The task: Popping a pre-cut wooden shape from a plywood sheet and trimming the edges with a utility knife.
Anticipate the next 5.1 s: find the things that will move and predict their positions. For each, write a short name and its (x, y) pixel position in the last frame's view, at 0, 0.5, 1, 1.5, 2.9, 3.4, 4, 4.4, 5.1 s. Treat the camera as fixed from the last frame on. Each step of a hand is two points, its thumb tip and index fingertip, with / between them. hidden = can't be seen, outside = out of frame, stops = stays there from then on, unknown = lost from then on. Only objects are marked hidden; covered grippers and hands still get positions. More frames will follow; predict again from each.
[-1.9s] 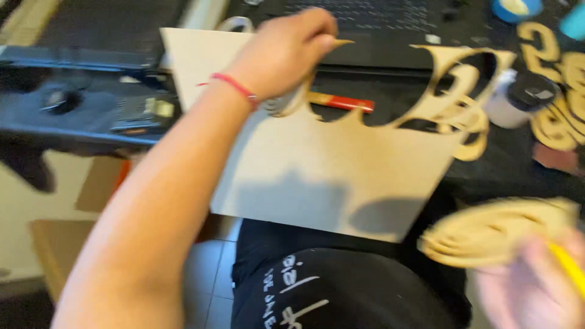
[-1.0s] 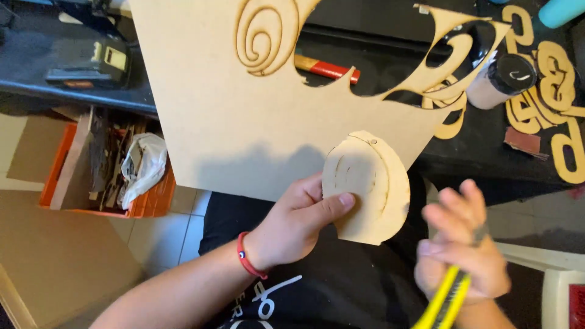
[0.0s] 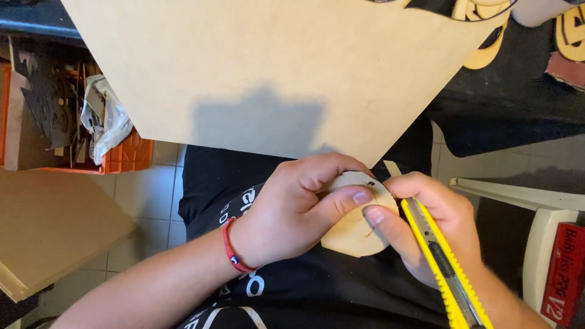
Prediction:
oval wooden cutout: (359, 215) (357, 211) (375, 188) (371, 195) (357, 226) (360, 235) stops
yellow utility knife: (442, 261) (440, 257) (477, 241) (485, 230) (463, 273) (448, 197) (440, 194) (440, 197) (443, 220)
left hand: (368, 192)/(375, 183) (373, 196)/(370, 176) (359, 213)/(366, 211) (369, 225)/(375, 210) (351, 226)/(361, 227) (356, 229)/(352, 236) (355, 231)/(351, 241) (356, 231)/(345, 245) (355, 233)/(339, 247)
right hand: (371, 211)/(381, 208) (370, 210)/(380, 202) (411, 185)/(410, 171) (411, 178)/(406, 176) (410, 262)/(412, 230) (403, 211)/(388, 196) (383, 208)/(373, 196) (386, 212)/(373, 199) (383, 221)/(374, 207)

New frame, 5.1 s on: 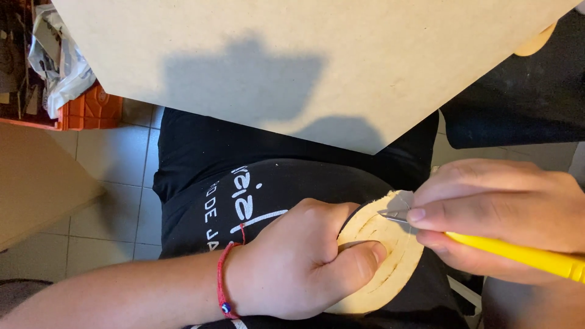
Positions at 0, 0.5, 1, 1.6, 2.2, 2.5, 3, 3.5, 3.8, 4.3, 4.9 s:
yellow utility knife: (507, 251) (504, 262) (506, 254) (504, 253) (498, 279) (489, 287) (482, 293) (508, 289) (506, 288) (502, 292) (483, 297)
left hand: (379, 247)/(354, 258) (376, 248)/(359, 257) (378, 250)/(357, 258) (378, 250)/(357, 259) (376, 251)/(354, 260) (376, 253)/(355, 260) (377, 255)/(357, 259) (380, 260)/(359, 267) stops
right hand: (418, 238)/(411, 220) (427, 241)/(418, 221) (428, 246)/(415, 226) (423, 245)/(415, 226) (420, 250)/(415, 227) (419, 254)/(414, 229) (418, 257)/(420, 237) (431, 271)/(423, 246) (429, 273)/(421, 245) (425, 265)/(414, 242) (418, 263)/(419, 242)

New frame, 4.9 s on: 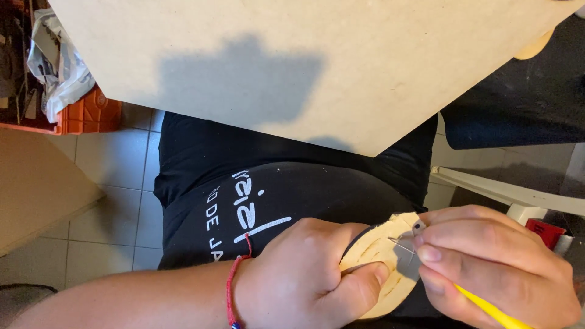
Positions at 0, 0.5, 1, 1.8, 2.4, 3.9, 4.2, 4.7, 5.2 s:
oval wooden cutout: (384, 262) (384, 263) (386, 264) (402, 241) (390, 267) (382, 257) stops
yellow utility knife: (487, 307) (474, 309) (470, 312) (574, 321) (497, 320) (479, 301) (479, 301) (478, 307) (472, 315)
left hand: (380, 271)/(361, 273) (380, 269)/(364, 273) (380, 271)/(364, 273) (387, 241)/(410, 224) (379, 280)/(342, 284) (385, 267)/(343, 274) (384, 269)/(345, 275) stops
right hand: (421, 272)/(422, 250) (420, 274)/(424, 256) (422, 277)/(424, 268) (542, 326)/(532, 267) (457, 321)/(433, 272) (418, 284)/(409, 260) (417, 286)/(409, 258) (410, 283)/(404, 261) (404, 285)/(403, 266)

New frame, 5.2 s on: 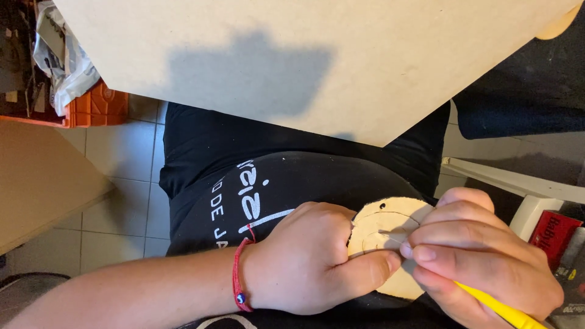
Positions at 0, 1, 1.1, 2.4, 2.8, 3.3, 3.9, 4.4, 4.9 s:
oval wooden cutout: (391, 245) (397, 250) (398, 251) (405, 245) (403, 247) (401, 248) (401, 250) (410, 245) (432, 226)
yellow utility knife: (494, 304) (511, 311) (512, 311) (501, 319) (501, 316) (494, 313) (479, 314) (522, 322) outside
left hand: (394, 259)/(352, 262) (397, 265)/(344, 265) (398, 266)/(345, 265) (401, 260)/(349, 258) (403, 259)/(349, 258) (398, 261)/(345, 258) (399, 266)/(350, 263) (401, 260)/(353, 258) (420, 224)/(407, 176)
right hand: (418, 272)/(417, 253) (450, 291)/(447, 268) (452, 295)/(449, 269) (426, 300)/(423, 278) (426, 292)/(428, 266) (424, 281)/(431, 266) (432, 291)/(435, 272) (484, 303)/(473, 280) (570, 217)/(571, 195)

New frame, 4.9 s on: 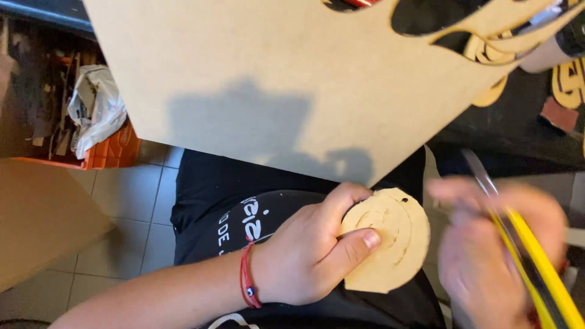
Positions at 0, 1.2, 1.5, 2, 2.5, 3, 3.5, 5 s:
oval wooden cutout: (386, 240) (380, 246) (383, 242) (392, 267) (399, 271) (402, 274) (402, 276) (394, 267)
yellow utility knife: (532, 262) (459, 271) (460, 269) (427, 297) (414, 293) (413, 296) (416, 295) (402, 292)
left hand: (374, 237)/(369, 206) (373, 234)/(377, 226) (371, 233)/(376, 225) (373, 241)/(370, 255) (382, 248)/(369, 264) (383, 257)/(371, 265) (382, 259)/(369, 269) (373, 251)/(354, 264)
right hand: (477, 231)/(481, 216) (397, 230)/(396, 212) (425, 237)/(408, 211) (431, 322)/(428, 297) (413, 317)/(427, 295) (411, 313)/(424, 297) (416, 307)/(425, 297) (409, 309)/(411, 306)

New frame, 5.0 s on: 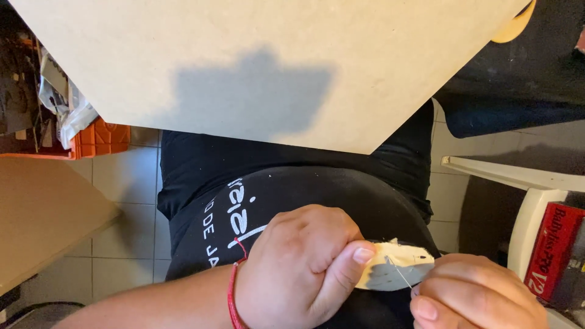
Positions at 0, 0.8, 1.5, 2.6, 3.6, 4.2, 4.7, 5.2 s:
oval wooden cutout: (393, 265) (386, 258) (376, 248) (366, 241) (358, 239) (355, 238) stops
yellow utility knife: (406, 281) (398, 266) (429, 314) (412, 309) (407, 306) (402, 307) (396, 308) (395, 299)
left hand: (365, 248)/(345, 258) (358, 239)/(343, 253) (354, 221)/(328, 245) (338, 217)/(313, 242) (335, 216)/(304, 242) (331, 217)/(304, 244) (329, 220)/(304, 245) (327, 215)/(303, 242)
right hand: (414, 300)/(416, 296) (401, 296)/(407, 279) (400, 281)/(396, 265) (378, 264)/(386, 260) (373, 262)/(384, 259) (371, 258)/(377, 256) (362, 262)/(373, 262) (370, 281)/(370, 251)

